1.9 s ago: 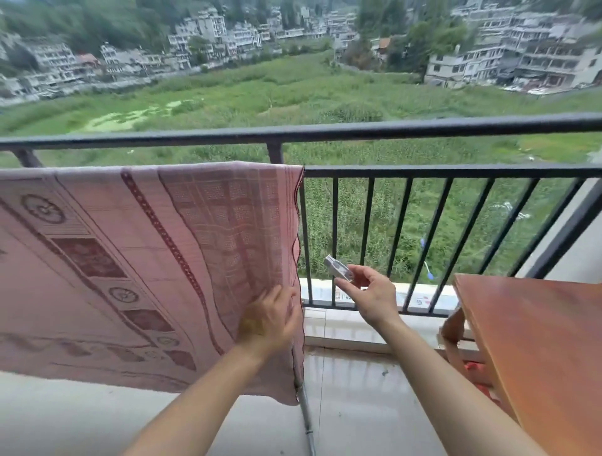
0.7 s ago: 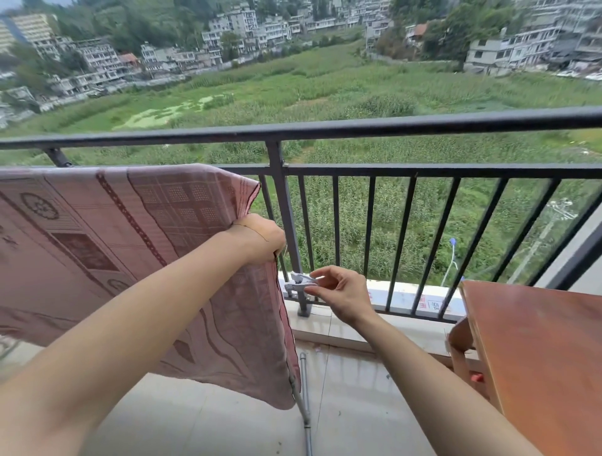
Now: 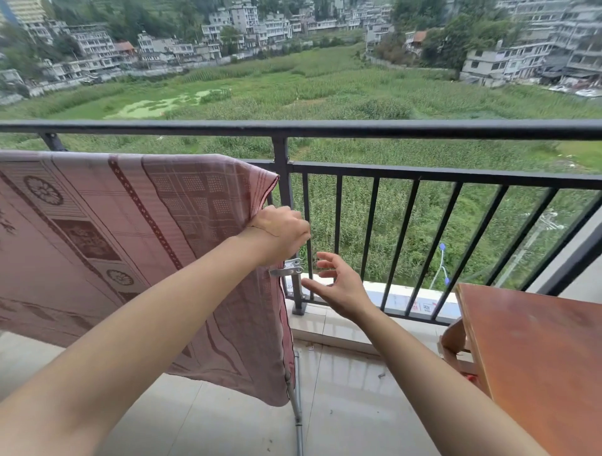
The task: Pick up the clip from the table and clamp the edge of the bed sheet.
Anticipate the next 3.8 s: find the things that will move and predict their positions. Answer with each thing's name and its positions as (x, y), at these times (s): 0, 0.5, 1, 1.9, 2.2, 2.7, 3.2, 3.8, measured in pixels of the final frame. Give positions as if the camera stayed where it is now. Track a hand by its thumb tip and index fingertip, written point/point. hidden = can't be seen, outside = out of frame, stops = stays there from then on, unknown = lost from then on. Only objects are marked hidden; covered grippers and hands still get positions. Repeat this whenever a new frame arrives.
gray plastic clip: hidden outside outside outside outside (410, 383) (328, 400) (329, 405)
pink patterned bed sheet: (146, 254) (267, 353) (267, 353) (267, 353) (267, 353) (267, 353) (199, 264) (216, 278)
left hand: (309, 229)/(298, 236) (383, 323)/(378, 284) outside/(539, 415) outside outside/(518, 437) (314, 400)/(319, 370) (281, 352)/(283, 344) (300, 340)/(299, 337)
right hand: (302, 282)/(316, 256) (438, 358)/(469, 332) outside outside outside (394, 385)/(407, 381) (319, 406)/(332, 405) (323, 405)/(334, 409)

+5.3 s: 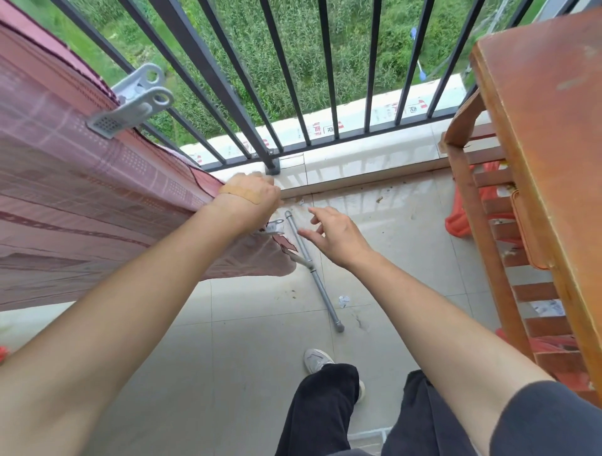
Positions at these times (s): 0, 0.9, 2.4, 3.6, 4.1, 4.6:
pink patterned bed sheet: (89, 193) (44, 141) stops
left hand: (277, 197)/(269, 199) (591, 284)/(599, 254) outside outside outside outside
right hand: (300, 230)/(308, 207) outside outside outside outside outside

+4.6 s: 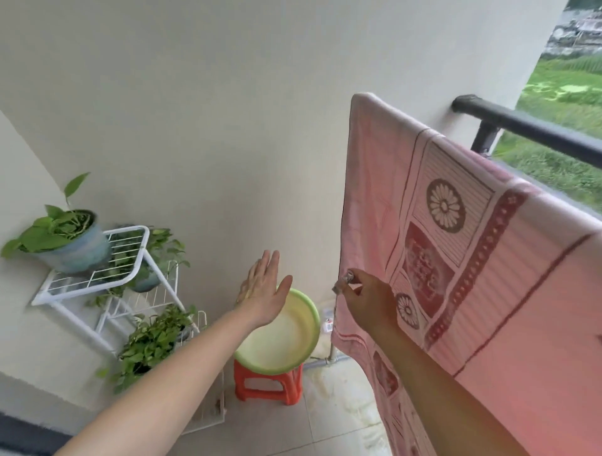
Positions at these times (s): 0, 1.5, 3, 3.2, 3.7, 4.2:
gray plastic clip: (343, 281) (344, 250) (355, 210) (353, 205) (354, 208) (315, 156)
pink patterned bed sheet: (475, 277) (426, 223) (415, 219) (426, 227) (413, 223) (405, 230)
left hand: (288, 275)/(275, 250) (370, 200)/(382, 215) (353, 189)/(354, 197) (357, 197)/(362, 212) (350, 214)/(354, 213) (346, 208)/(350, 209)
right hand: (341, 282)/(342, 287) (340, 251)/(348, 250) (350, 212)/(359, 197) (352, 203)/(360, 178) (355, 207)/(358, 176) (313, 156)/(319, 149)

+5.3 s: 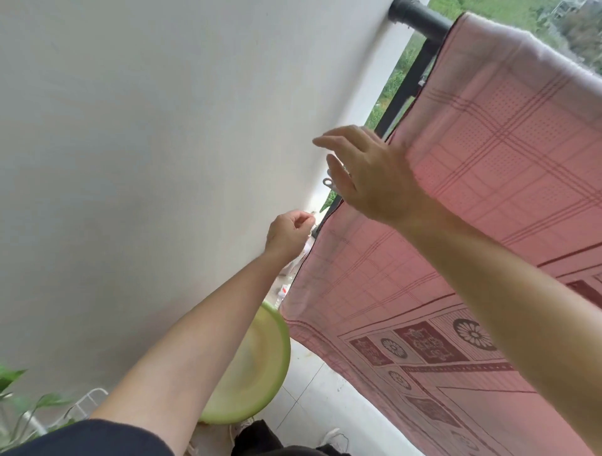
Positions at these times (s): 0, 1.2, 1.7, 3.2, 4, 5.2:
left hand: (312, 219)/(314, 221) outside outside unknown
right hand: (333, 153)/(320, 136) outside unknown

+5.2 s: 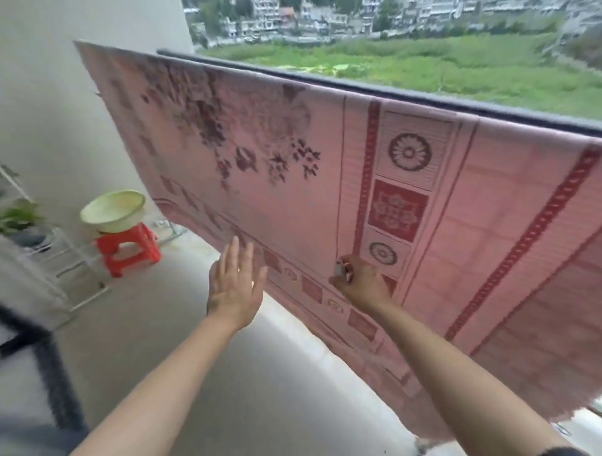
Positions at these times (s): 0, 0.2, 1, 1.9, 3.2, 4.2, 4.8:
gray plastic clip: (341, 271) (267, 235) (138, 142) (161, 102) (187, 146) (200, 142) (178, 127)
pink patterned bed sheet: (357, 207) (357, 207) (357, 207) (357, 207) (210, 130) (214, 128) (215, 139)
left hand: (262, 268)/(247, 244) (192, 239)/(172, 222) (96, 154)/(77, 148) (137, 114)/(122, 106) (182, 147)/(185, 151) (192, 143)/(195, 144) (195, 146)/(196, 147)
right hand: (328, 277)/(337, 264) (253, 242)/(263, 233) (135, 145)/(138, 143) (158, 101)/(161, 102) (169, 132)/(174, 130) (183, 130)/(185, 127) (164, 120)/(168, 116)

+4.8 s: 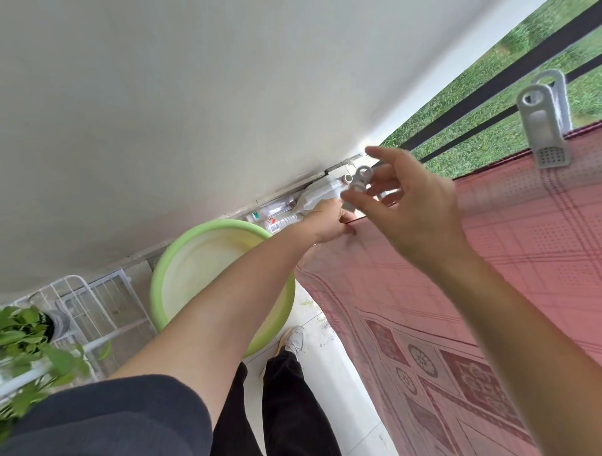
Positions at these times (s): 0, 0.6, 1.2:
gray plastic clip: (357, 187) (353, 207) (356, 221)
pink patterned bed sheet: (461, 310) (445, 308) (442, 312)
left hand: (359, 227)/(354, 215) (348, 230)/(348, 228) (340, 230)/(340, 228)
right hand: (345, 191)/(363, 153) (337, 201)/(345, 186) (336, 212)/(349, 198)

